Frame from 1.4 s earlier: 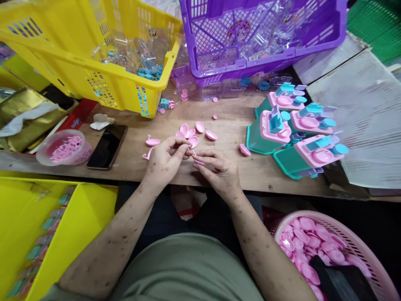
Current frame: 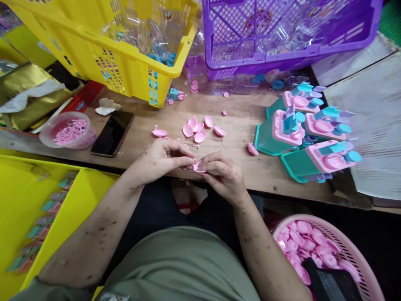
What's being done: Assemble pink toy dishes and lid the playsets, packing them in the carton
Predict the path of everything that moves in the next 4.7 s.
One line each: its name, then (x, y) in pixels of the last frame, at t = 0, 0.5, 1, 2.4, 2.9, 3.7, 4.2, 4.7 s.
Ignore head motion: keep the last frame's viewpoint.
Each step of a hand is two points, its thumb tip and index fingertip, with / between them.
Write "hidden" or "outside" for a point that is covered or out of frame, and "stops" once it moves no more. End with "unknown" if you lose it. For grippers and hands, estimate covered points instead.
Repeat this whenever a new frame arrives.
pink oval toy dish: (199, 167) (198, 168) (187, 154) stops
pink oval toy dish: (188, 130) (188, 130) (188, 130) (186, 171) (184, 180) (184, 173) (183, 177) (179, 194)
tiny pink dish handle: (196, 146) (196, 146) hidden (195, 174) (191, 177) (190, 176) (188, 180) (185, 197)
left hand: (202, 163)/(197, 160) (197, 165)/(197, 166) (179, 152)/(181, 150) (192, 171)/(195, 168) (193, 180)/(190, 182) (185, 172)/(187, 177) (185, 176)/(187, 182) (187, 196)/(185, 200)
right hand: (200, 171)/(194, 172) (199, 173)/(195, 173) (193, 157)/(189, 148) (196, 176)/(201, 168) (194, 178)/(198, 173) (195, 176)/(197, 176) (192, 185)/(187, 183) (183, 201)/(189, 202)

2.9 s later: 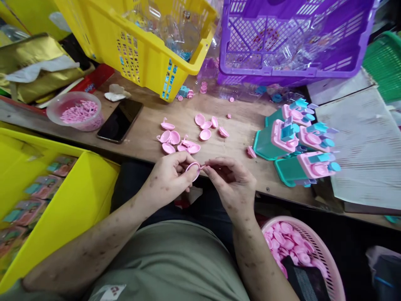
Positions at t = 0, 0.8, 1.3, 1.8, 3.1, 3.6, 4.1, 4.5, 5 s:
pink oval toy dish: (193, 171) (193, 165) (192, 167) (188, 183) (191, 128) stops
pink oval toy dish: (206, 135) (206, 135) (206, 135) (206, 135) (211, 135) (202, 145) stops
tiny pink dish handle: (202, 167) (201, 166) (198, 170) (194, 185) (188, 130) stops
tiny pink dish handle: hidden hidden hidden hidden (77, 105) (182, 121) (199, 141) stops
left hand: (202, 171)/(198, 172) (195, 164)/(196, 168) (194, 167)/(195, 173) (195, 185)/(192, 189) (78, 105)/(69, 106) (180, 125)/(178, 119) (203, 144)/(200, 140) (205, 141)/(199, 138) (210, 146)/(198, 144)
right hand: (203, 169)/(208, 164) (204, 168)/(206, 167) (200, 176)/(196, 173) (192, 189)/(196, 190) (211, 139)/(209, 136) (200, 150)/(200, 147) (203, 151)/(202, 148) (202, 152)/(201, 151) (202, 153)/(199, 151)

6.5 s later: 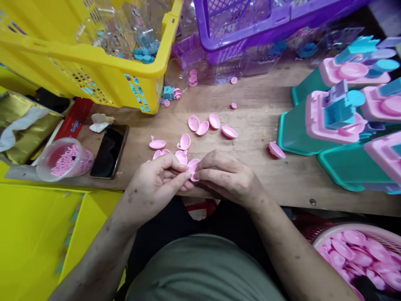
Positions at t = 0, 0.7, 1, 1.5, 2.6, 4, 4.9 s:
pink oval toy dish: (194, 170) (192, 156) (192, 156) hidden hidden hidden hidden
pink oval toy dish: (202, 128) (203, 130) (202, 130) (190, 145) (189, 148) (190, 155) (189, 162)
tiny pink dish handle: hidden hidden hidden hidden (183, 151) (143, 146) (180, 162)
left hand: (197, 173)/(189, 176) (55, 141)/(51, 140) (61, 158)/(64, 161) (66, 147)/(60, 140) (187, 148)/(186, 144) (145, 145)/(149, 136) (184, 165)/(181, 159)
right hand: (198, 179)/(192, 181) (205, 136)/(200, 135) (210, 140)/(203, 138) (195, 152)/(188, 153) (195, 155)/(188, 155) (193, 160)/(186, 160) (190, 173)/(184, 173)

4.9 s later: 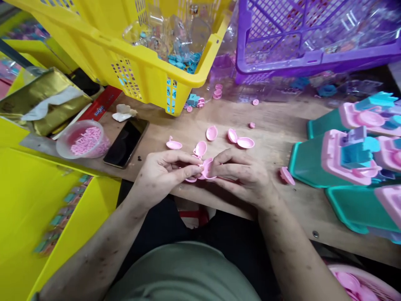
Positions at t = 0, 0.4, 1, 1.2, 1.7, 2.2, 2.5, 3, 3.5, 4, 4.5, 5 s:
pink oval toy dish: (208, 169) (207, 170) (209, 170) (209, 168) (195, 151) (195, 151) (195, 151) (195, 151) hidden hidden hidden hidden
pink oval toy dish: (212, 133) (212, 133) (212, 133) (212, 133) (212, 133) (218, 146) (214, 150) (207, 160) (213, 159) (213, 161) (216, 156) (195, 154)
pink oval toy dish: (232, 135) (232, 135) (232, 135) (232, 135) (232, 135) (232, 135) (232, 135) (232, 135) (232, 135) (232, 135) (239, 140) (245, 144)
tiny pink dish handle: hidden hidden hidden hidden hidden hidden hidden (173, 142) (208, 141) (208, 157) (207, 146) hidden
left hand: (205, 171)/(202, 164) (206, 171)/(201, 165) (207, 173)/(203, 173) (212, 171)/(203, 172) (178, 145)/(180, 135) unknown
right hand: (209, 179)/(202, 178) (210, 178)/(204, 179) (210, 180)/(206, 179) (211, 176)/(208, 176) (213, 152)/(205, 143) (217, 152)/(217, 153) (216, 157)/(212, 154) (211, 166)/(208, 165) (214, 166)/(212, 165) (215, 167)/(215, 164) (217, 160)/(219, 146) (234, 144)/(237, 146)

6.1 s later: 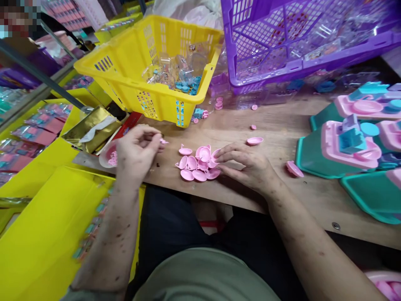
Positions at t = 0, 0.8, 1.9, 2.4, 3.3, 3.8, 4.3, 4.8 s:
pink oval toy dish: (254, 140) (248, 134) (242, 141) (238, 140) stops
tiny pink dish handle: (164, 141) (224, 145) (230, 135) (232, 135) (232, 140) stops
left hand: (164, 136)/(160, 135) (223, 146)/(224, 145) (231, 135)/(232, 133) (235, 140)/(236, 133) (239, 138)/(236, 133) (237, 139)/(240, 138) (236, 135)/(240, 136) (237, 135)/(241, 134)
right hand: (217, 167)/(216, 165) (243, 141)/(243, 140) (239, 144)/(238, 143) (237, 145)/(237, 145) (235, 145)/(237, 146) (236, 146)/(237, 147) (234, 147)/(235, 147) (235, 146)/(238, 147)

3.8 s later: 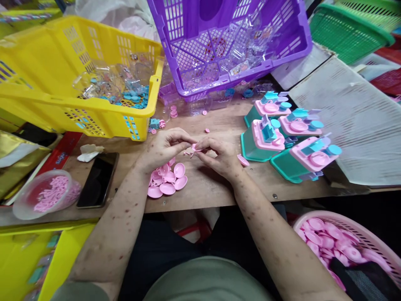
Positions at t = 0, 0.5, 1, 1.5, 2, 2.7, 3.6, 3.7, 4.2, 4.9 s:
pink oval toy dish: (196, 147) (195, 147) (196, 146) (196, 147) (205, 141) (197, 150) (200, 149) (199, 150) hidden hidden
pink oval toy dish: (243, 161) (243, 161) (243, 161) (243, 161) (243, 161) (243, 161) (243, 161) (243, 161) (235, 169) (193, 145)
left hand: (194, 146)/(196, 144) (192, 143)/(196, 142) (193, 143)/(197, 140) (197, 145)/(197, 142) (184, 153)/(184, 151) (189, 143)/(193, 143) (199, 148)/(190, 149) (200, 147)/(191, 147) (190, 156)/(191, 157) (189, 139)/(186, 138)
right hand: (195, 152)/(196, 153) (194, 153)/(194, 153) (194, 152)/(197, 153) (193, 152)/(197, 151) (203, 149)/(203, 148) (194, 155)/(193, 154) (197, 154)/(195, 156) (195, 152)/(194, 152) (230, 165)/(226, 155) (191, 143)/(193, 142)

